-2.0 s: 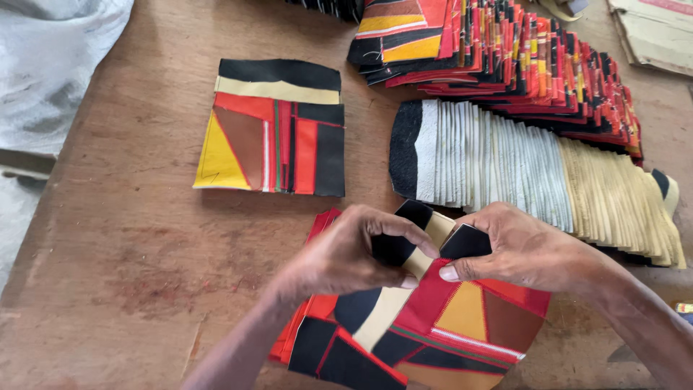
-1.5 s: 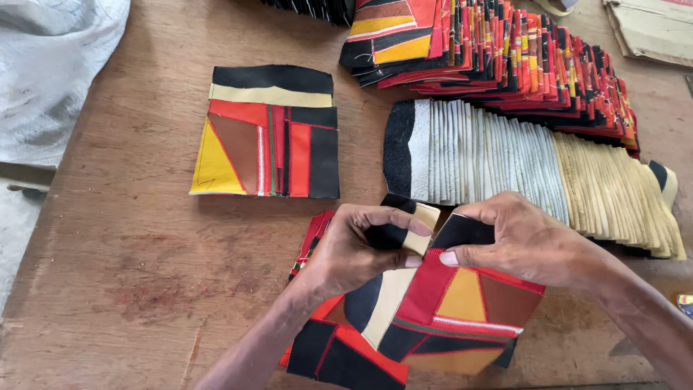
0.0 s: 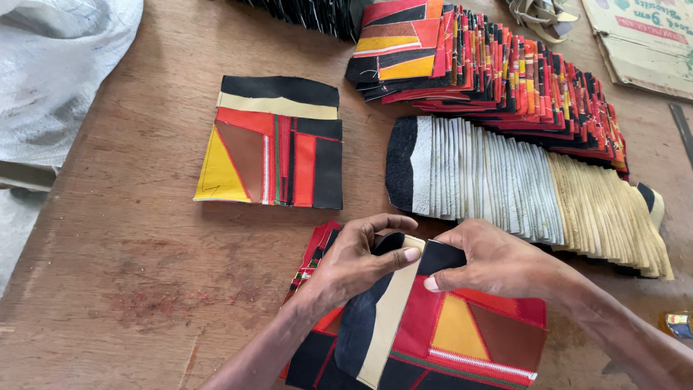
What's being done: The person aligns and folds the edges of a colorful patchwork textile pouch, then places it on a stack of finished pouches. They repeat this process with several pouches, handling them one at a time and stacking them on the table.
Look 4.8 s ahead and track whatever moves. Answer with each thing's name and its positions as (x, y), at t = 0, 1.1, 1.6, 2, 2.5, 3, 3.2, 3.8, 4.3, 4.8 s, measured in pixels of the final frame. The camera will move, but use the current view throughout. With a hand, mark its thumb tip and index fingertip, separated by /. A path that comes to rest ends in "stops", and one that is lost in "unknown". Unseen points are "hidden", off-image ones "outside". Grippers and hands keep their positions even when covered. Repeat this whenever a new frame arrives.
patchwork panel with yellow triangle: (463, 330) (443, 327) stops
left hand: (418, 254)/(414, 228) (411, 248)/(413, 249) (410, 247)/(411, 243) stops
right hand: (428, 287)/(436, 277) (416, 278)/(419, 273) (414, 273)/(424, 261) (418, 268)/(422, 259) (416, 267)/(422, 256) (416, 266)/(424, 257) (415, 265)/(425, 259) (417, 262)/(420, 255) stops

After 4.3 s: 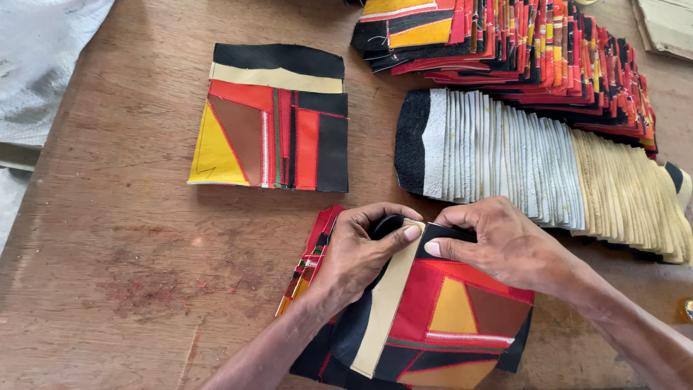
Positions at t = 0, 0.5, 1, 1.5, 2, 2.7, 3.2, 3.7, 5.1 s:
patchwork panel with yellow triangle: (454, 313) (454, 313) (446, 312) (443, 315) (440, 319) (433, 328) (426, 313) (428, 307) (423, 309)
black and beige trim strip: (376, 296) (376, 295) (368, 297) (364, 309) (363, 308) (354, 320) (354, 303) (361, 304) (351, 303)
left hand: (418, 230)/(417, 222) (420, 231)/(421, 223) (415, 234)/(415, 231) (408, 238)/(408, 234) (412, 246)/(414, 239) (388, 261)/(394, 255) (375, 281)/(371, 283) (376, 271)/(364, 277) (356, 316)/(351, 293)
right hand: (425, 248)/(429, 237) (424, 248)/(430, 239) (428, 237)/(421, 235) (420, 236)/(425, 244) (416, 274)/(416, 265) (396, 270)/(399, 268) (401, 293)/(431, 227) (391, 331)/(390, 284) (389, 375)/(381, 320)

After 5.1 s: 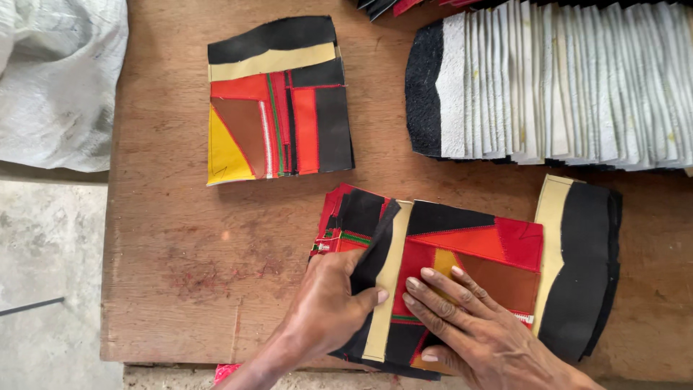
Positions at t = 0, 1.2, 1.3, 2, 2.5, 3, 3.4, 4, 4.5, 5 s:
patchwork panel with yellow triangle: (460, 284) (463, 284) (461, 284) (444, 326) (425, 306) (396, 312) (401, 302) (399, 303) (398, 288) (400, 249)
black and beige trim strip: (379, 280) (380, 282) (379, 282) (411, 223) (422, 206) (392, 217) (395, 210) (392, 220) (389, 226) (365, 200)
left hand: (383, 293)/(380, 269) (387, 323)/(366, 280) (387, 330)/(371, 281) (349, 278)/(362, 233) (369, 238)/(374, 210) (411, 220)/(415, 184) (390, 187)/(381, 181) (404, 209)/(400, 191) (404, 202)/(379, 209) (272, 158)/(263, 138)
right hand: (425, 353)/(408, 298) (431, 366)/(405, 320) (427, 361)/(402, 317) (520, 213)/(517, 189) (534, 189)/(521, 198) (474, 196)/(474, 175) (455, 212)/(455, 206) (433, 212)/(429, 182) (429, 198)/(432, 197) (453, 219)/(446, 177)

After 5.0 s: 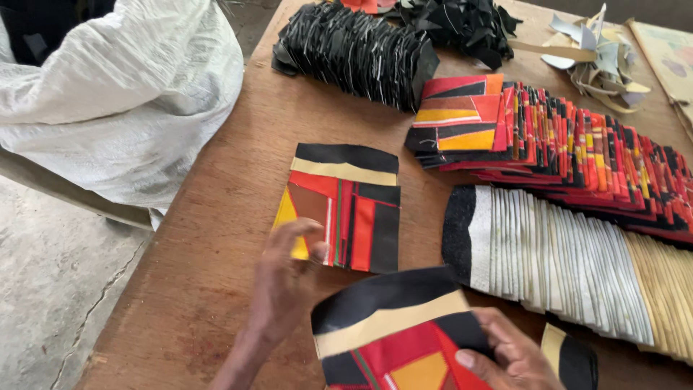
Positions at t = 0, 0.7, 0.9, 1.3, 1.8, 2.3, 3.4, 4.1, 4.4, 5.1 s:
patchwork panel with yellow triangle: (417, 366) (348, 220) (346, 219) (343, 220) stops
black and beige trim strip: (388, 310) (352, 160) (353, 159) (349, 162) stops
patchwork panel with yellow and brown stripes: hidden hidden hidden hidden (418, 358) (417, 383) (440, 376) (437, 382) stops
black and beige trim strip: (572, 360) (572, 360) (572, 360) (572, 360) (572, 360) (572, 360) (572, 360) outside outside outside
left hand: (327, 251)/(322, 232) (292, 271)/(285, 221) (309, 273)/(290, 229) (309, 265)/(301, 241) (338, 282)/(330, 251) (358, 331)/(396, 297) (410, 348)/(400, 292) (552, 353)/(554, 325) (557, 361)/(558, 340) (499, 374)/(525, 336)
right hand: (461, 347)/(455, 307) (382, 215)/(397, 191) (387, 224)/(412, 190) (380, 232)/(409, 192) (445, 335)/(445, 295) (452, 379)/(463, 379) (543, 349)/(548, 314) (535, 389)/(548, 377) outside outside

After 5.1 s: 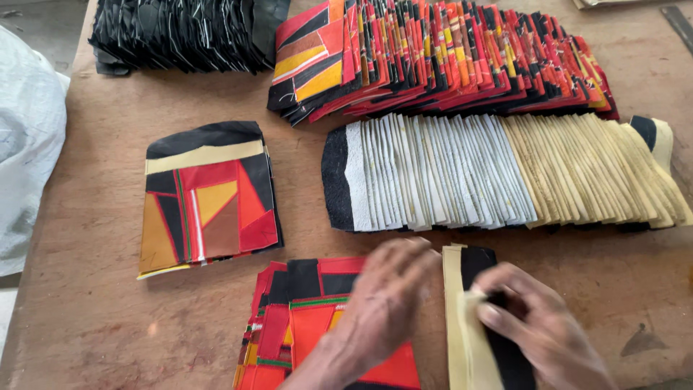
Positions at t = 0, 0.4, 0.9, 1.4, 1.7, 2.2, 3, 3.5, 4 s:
patchwork panel with yellow and brown stripes: (346, 328) (359, 343) (351, 357) (353, 359) (352, 359) (350, 359) (351, 363) (350, 365) (350, 370)
black and beige trim strip: (493, 347) (467, 338) (443, 334) (435, 332) (433, 331) (438, 331) (428, 335) (425, 338) (424, 342)
left hand: (413, 297)/(426, 254) (387, 304)/(381, 280) (385, 294)/(391, 283) (386, 289)/(394, 279) (386, 289)/(395, 281) (386, 289)/(396, 281) (389, 291)/(398, 285) (392, 302)/(399, 296) (393, 309)/(400, 304)
right hand: (479, 308)/(480, 297) (442, 277)/(437, 270) (416, 281)/(412, 262) (412, 278)/(412, 263) (414, 279)/(415, 263) (418, 282)/(419, 266) (410, 285)/(411, 281) (410, 288)/(414, 281) (410, 307)/(409, 292)

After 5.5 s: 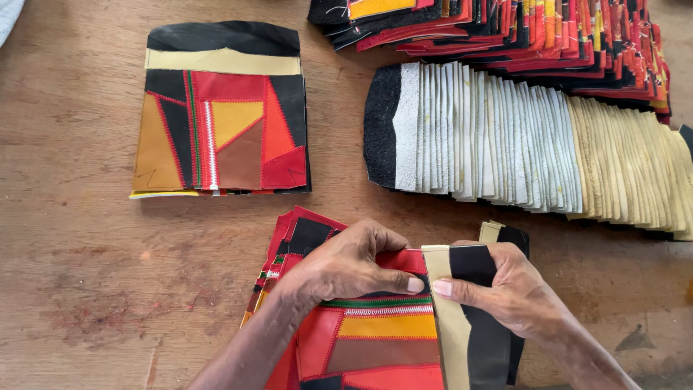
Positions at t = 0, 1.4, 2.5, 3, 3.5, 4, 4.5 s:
patchwork panel with yellow and brown stripes: (369, 330) (370, 328) (373, 326) (480, 338) (426, 306) stops
black and beige trim strip: (470, 322) (468, 317) (455, 286) (421, 331) (346, 283) stops
left hand: (421, 290)/(425, 276) (419, 298)/(422, 265) (408, 279)/(405, 249) (309, 357)/(396, 274) (366, 265)/(380, 227) (368, 266)/(380, 220) (364, 265)/(376, 211)
right hand: (440, 288)/(436, 282) (438, 293)/(438, 284) (522, 283)/(477, 229) (490, 295)/(471, 269) (417, 256)/(420, 219) (416, 261)/(413, 232) (413, 258)/(409, 225)

